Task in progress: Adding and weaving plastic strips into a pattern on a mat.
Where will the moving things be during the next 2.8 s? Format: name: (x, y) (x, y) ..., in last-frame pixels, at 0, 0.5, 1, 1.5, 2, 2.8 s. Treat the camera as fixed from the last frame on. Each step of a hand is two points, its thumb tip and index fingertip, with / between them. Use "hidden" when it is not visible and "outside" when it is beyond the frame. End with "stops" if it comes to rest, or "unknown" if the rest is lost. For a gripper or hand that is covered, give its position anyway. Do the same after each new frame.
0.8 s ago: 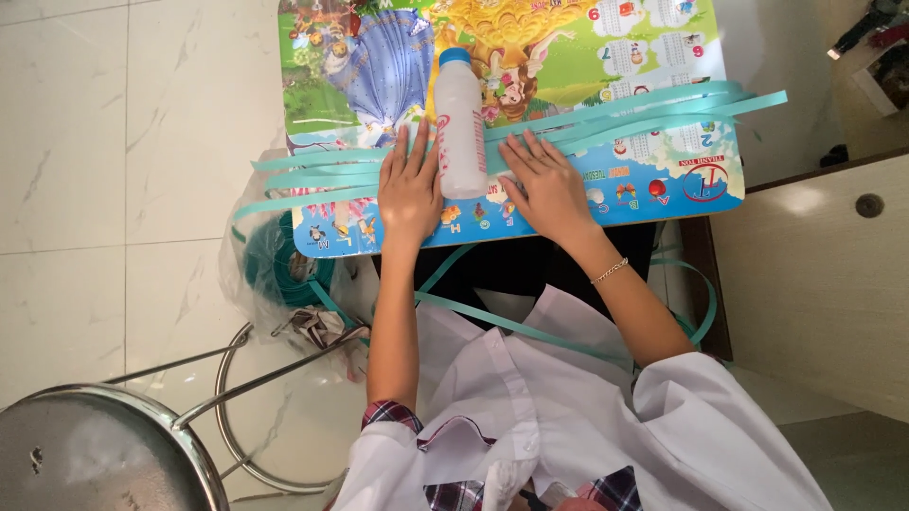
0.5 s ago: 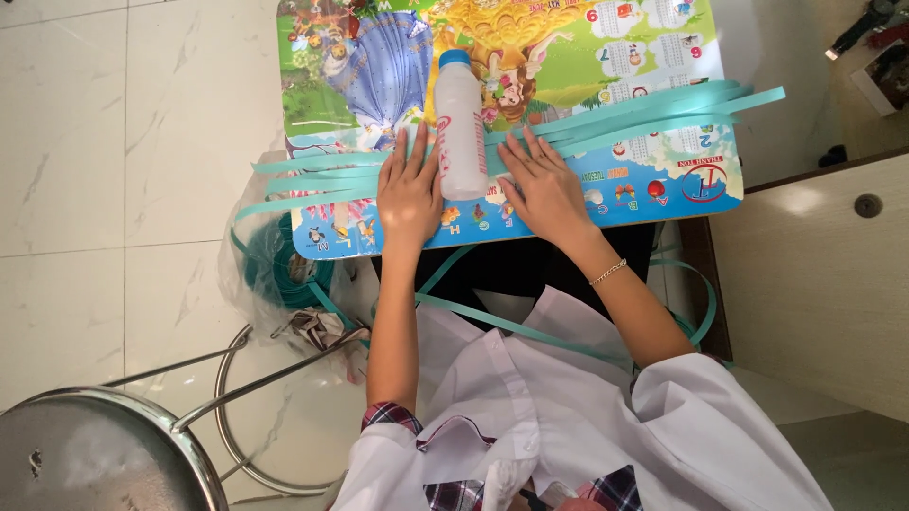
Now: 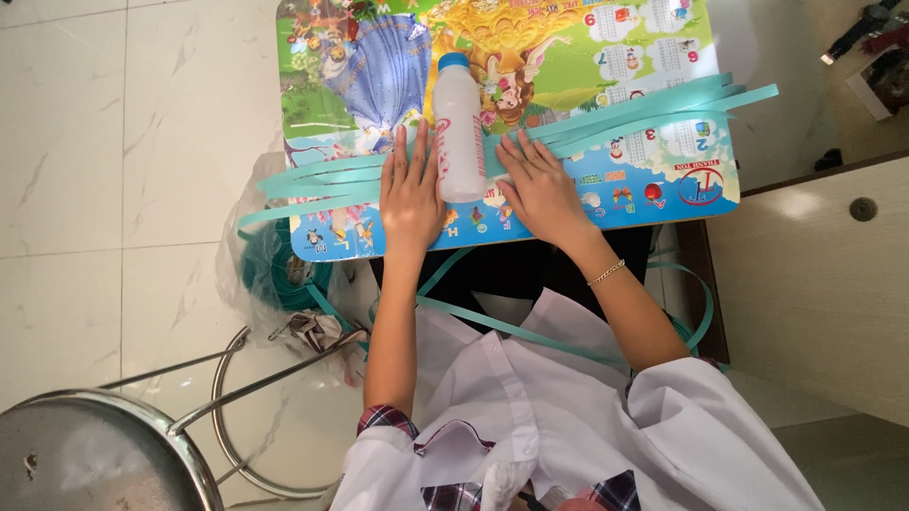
right hand: (495, 181)/(495, 149) (542, 178)/(539, 150) (537, 174)/(538, 141) (505, 164)/(491, 147) (505, 159)/(491, 142) (507, 167)/(493, 144)

